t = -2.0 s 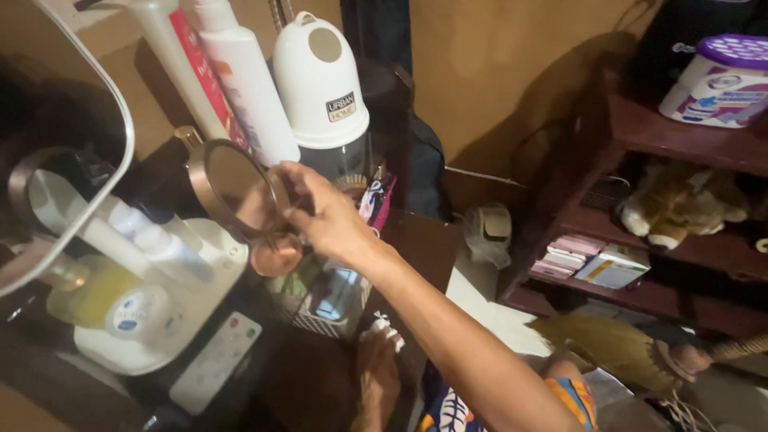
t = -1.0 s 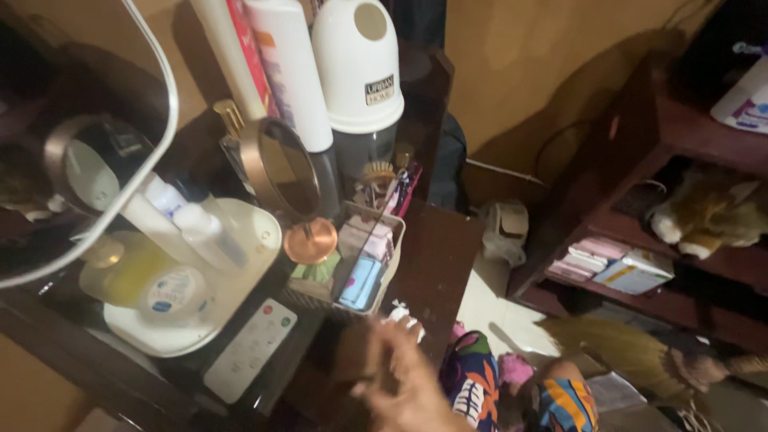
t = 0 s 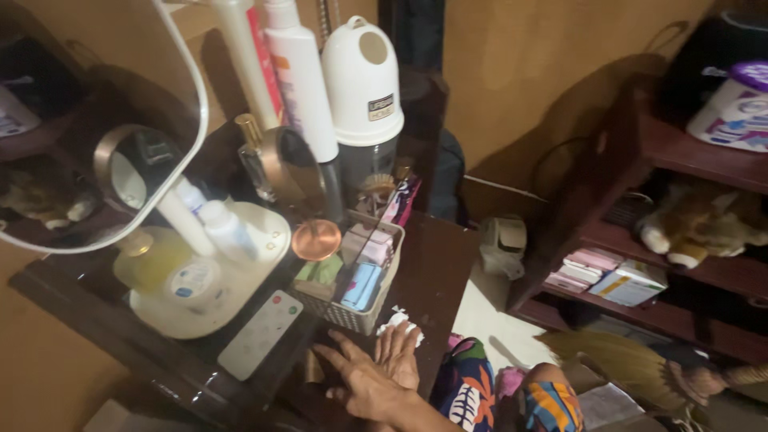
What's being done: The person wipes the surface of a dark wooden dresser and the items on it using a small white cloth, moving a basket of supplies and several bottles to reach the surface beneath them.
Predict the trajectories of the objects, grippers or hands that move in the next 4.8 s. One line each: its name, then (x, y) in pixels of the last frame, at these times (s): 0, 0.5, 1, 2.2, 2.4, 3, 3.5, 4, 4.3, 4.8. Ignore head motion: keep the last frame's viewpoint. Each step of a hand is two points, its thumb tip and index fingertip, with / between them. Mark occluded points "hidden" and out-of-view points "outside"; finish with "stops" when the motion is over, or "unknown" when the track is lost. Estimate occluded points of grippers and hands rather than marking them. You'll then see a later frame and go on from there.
small round copper stand mirror: (298, 187) (298, 187) (298, 187) (298, 187) (298, 187) (298, 187) (298, 187) (296, 185) (299, 184) (370, 143)
small white cloth: (400, 326) (397, 284) (352, 183) (407, 108) (410, 122) (364, 168) (361, 184) stops
left hand: (409, 353)/(411, 326) (405, 314)/(415, 294) (393, 203)/(374, 174) (427, 130)/(422, 108) (427, 146)/(422, 122) (403, 188)/(377, 162) (392, 222)/(376, 180) (388, 209)/(376, 180) (390, 205)/(374, 180) (399, 215)/(381, 184)
right hand: (333, 398)/(321, 345) (419, 294)/(407, 275) (445, 256)/(440, 225) (457, 280)/(442, 257) (454, 273)/(439, 249) (452, 276)/(437, 250) (407, 238)/(397, 209) (314, 227)/(327, 208) (317, 222)/(325, 204) (341, 176)/(338, 181)

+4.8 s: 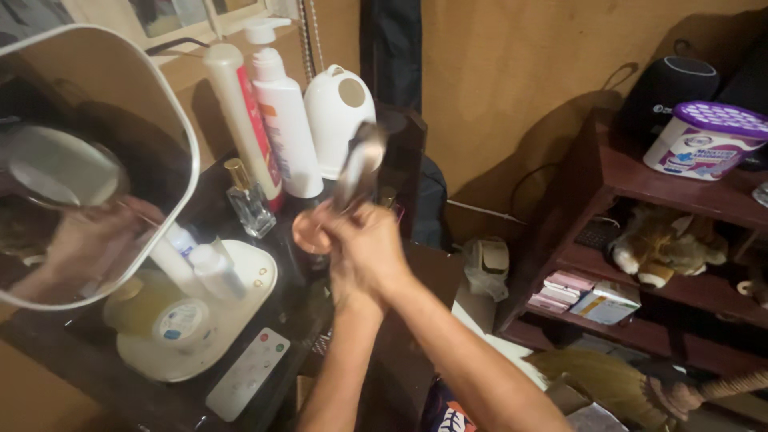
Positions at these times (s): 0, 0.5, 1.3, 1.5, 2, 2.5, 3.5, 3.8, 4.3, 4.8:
small round copper stand mirror: (350, 182) (464, 221) (410, 254) (409, 247) stops
small white cloth: (347, 221) (344, 226) (355, 185) (358, 182) (367, 178) (310, 211) (297, 276) (296, 246) (288, 257) (288, 257)
left hand: (380, 248)/(362, 218) (373, 258)/(360, 220) (393, 203)/(370, 175) (394, 198)/(373, 171) (397, 196)/(380, 173) (341, 231)/(321, 207) (337, 306)/(317, 275) (332, 270)/(312, 244) (364, 203)/(349, 167) (348, 127)/(340, 104)
right hand: (322, 214)/(319, 218) (439, 236)/(437, 241) (414, 269)/(413, 265) (412, 263)/(411, 256) (413, 254)/(418, 224) (366, 274)/(358, 235) (365, 307)/(335, 266) (363, 308)/(335, 260) (358, 295)/(340, 270) (371, 271)/(352, 241)

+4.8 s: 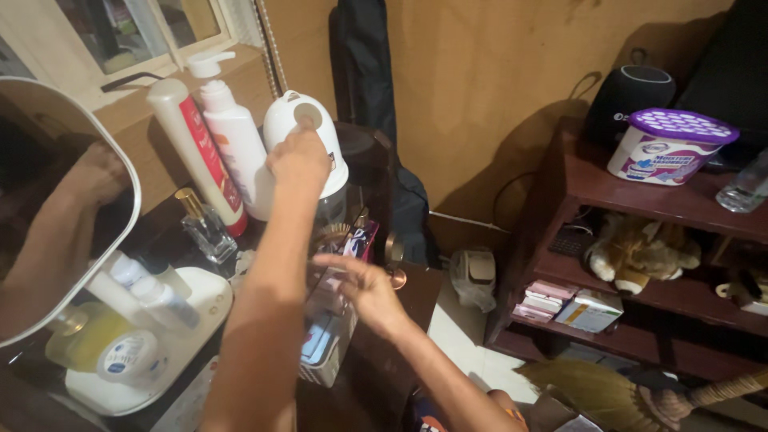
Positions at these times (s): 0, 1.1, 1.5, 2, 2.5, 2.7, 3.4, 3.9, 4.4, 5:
small white cloth: (244, 266) (244, 266) (244, 266) (244, 266) (244, 266) (244, 266) (269, 268) (310, 191) (298, 159) (290, 164)
white dome-shaped Urban Home holder: (305, 138) (414, 243) (415, 338) (398, 371) (393, 360) (392, 346) (383, 349) stops
left hand: (313, 149)/(305, 128) (408, 303)/(414, 298) (412, 378)/(412, 379) (398, 413)/(400, 405) (398, 395)/(397, 390) (396, 376)/(395, 370) (306, 287)/(280, 276) (332, 216)/(311, 196) (311, 172)/(299, 160) (309, 177)/(282, 167)
right hand: (339, 291)/(318, 262) (467, 262)/(437, 246) (453, 361)/(434, 352) (437, 385)/(427, 374) (426, 381)/(421, 367) (416, 381)/(423, 366) (364, 324)/(356, 271) (356, 265)/(340, 217) (367, 253)/(343, 209) (374, 250)/(348, 204)

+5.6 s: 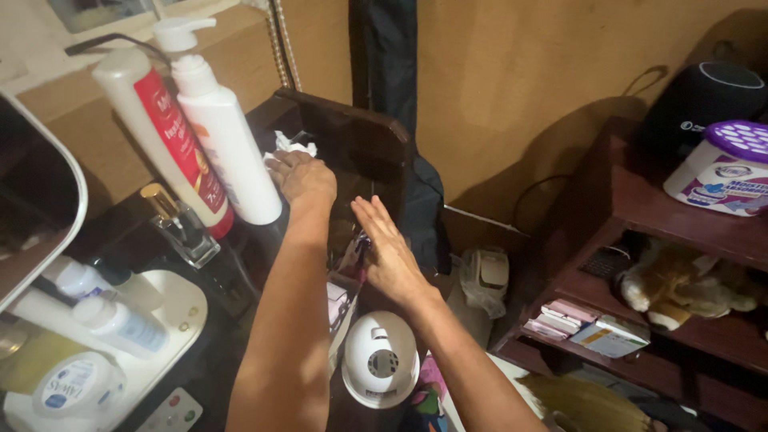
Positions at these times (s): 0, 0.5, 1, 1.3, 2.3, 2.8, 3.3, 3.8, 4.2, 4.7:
small white cloth: (292, 148) (355, 150) (374, 176) (374, 172) (378, 113) (290, 96) (275, 101) (257, 110) (320, 141) (353, 193)
left hand: (317, 165)/(288, 150) (354, 167)/(359, 153) (351, 180)/(368, 175) (347, 132)/(359, 125) (358, 116)/(370, 108) (279, 89)/(264, 85) (288, 121)/(263, 104) (274, 134)/(249, 115) (335, 156)/(313, 138) (366, 207)/(349, 184)
right hand: (379, 261)/(353, 205) (380, 260)/(359, 200) (383, 259)/(361, 201) (384, 242)/(361, 194) (374, 214)/(357, 189) (363, 205)/(356, 181) (362, 204)/(356, 180) (362, 203)/(355, 179) (367, 208)/(363, 184) (390, 280)/(382, 244)

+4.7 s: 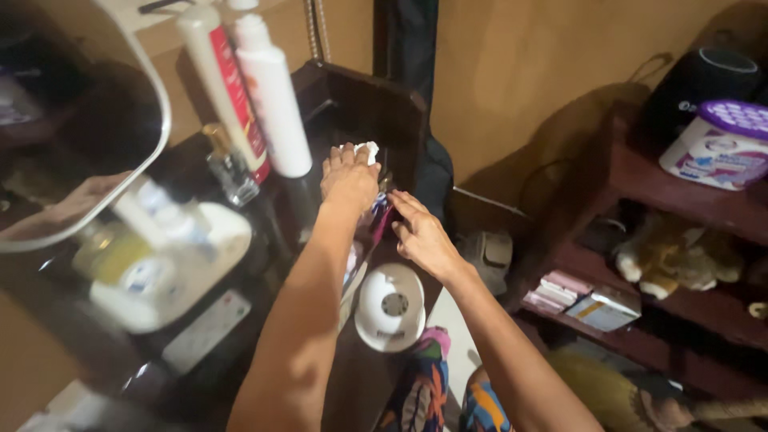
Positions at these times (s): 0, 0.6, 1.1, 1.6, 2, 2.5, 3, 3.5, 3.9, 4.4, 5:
small white cloth: (366, 152) (342, 192) (322, 214) (336, 189) (329, 135) (315, 93) stops
white pump bottle: (276, 102) (276, 102) (276, 102) (276, 102) (276, 102) (289, 87) (314, 58) (369, 36) (375, 24) (365, 17) (365, 17)
cream lotion bottle with red label: (226, 94) (226, 94) (226, 94) (226, 94) (226, 94) (226, 94) (226, 94) (226, 94) (226, 94) (273, 81) (327, 66)
left hand: (377, 166)/(362, 146) (343, 206)/(334, 187) (322, 231)/(311, 204) (325, 216)/(329, 179) (349, 155)/(353, 133) (266, 23)/outside (301, 0)/outside outside outside (264, 43)/(251, 13) (326, 48)/outside
right hand: (396, 226)/(391, 195) (384, 239)/(379, 205) (364, 187)/(354, 168) (380, 224)/(365, 203) (366, 186)/(358, 160) (273, 93)/(302, 37) (289, 77)/(319, 34) (358, 57)/(373, 20) (372, 81)/(395, 35) (321, 187)/(323, 151) (344, 145)/(360, 107)

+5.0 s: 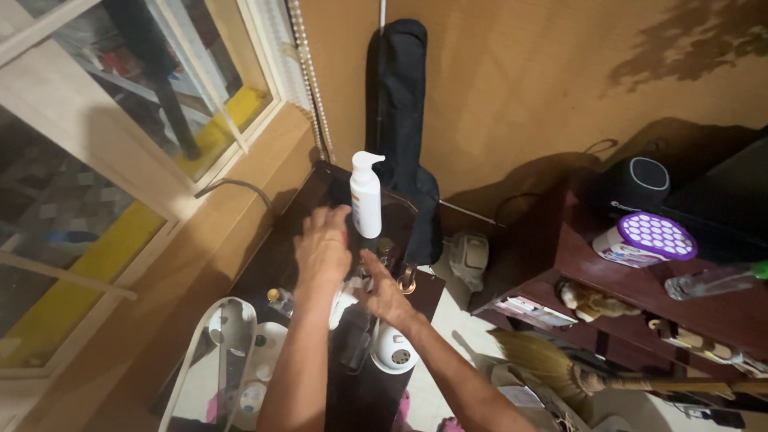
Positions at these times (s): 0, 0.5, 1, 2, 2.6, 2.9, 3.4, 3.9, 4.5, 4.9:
small white cloth: (344, 300) (344, 300) (344, 300) (329, 215) (314, 209) (305, 223) (281, 237) (366, 304) (351, 318) (346, 323)
cream lotion bottle with red label: (341, 238) hidden hidden (394, 215) stops
left hand: (342, 247)/(346, 210) (394, 224)/(408, 198) (406, 209)/(413, 178) (326, 236)/(321, 216) (319, 227)/(306, 204) (313, 243)/(298, 220) (304, 245)/(284, 239) (373, 324)/(361, 303) (367, 365)/(359, 345) outside/(322, 429)
right hand: (354, 292)/(364, 251) (380, 254)/(401, 211) (381, 244)/(397, 207) (374, 293)/(383, 266) (377, 313)/(387, 272) (375, 310)/(387, 271) (376, 309)/(388, 268) (380, 311)/(389, 269) (379, 328)/(378, 293) (370, 341)/(366, 305)

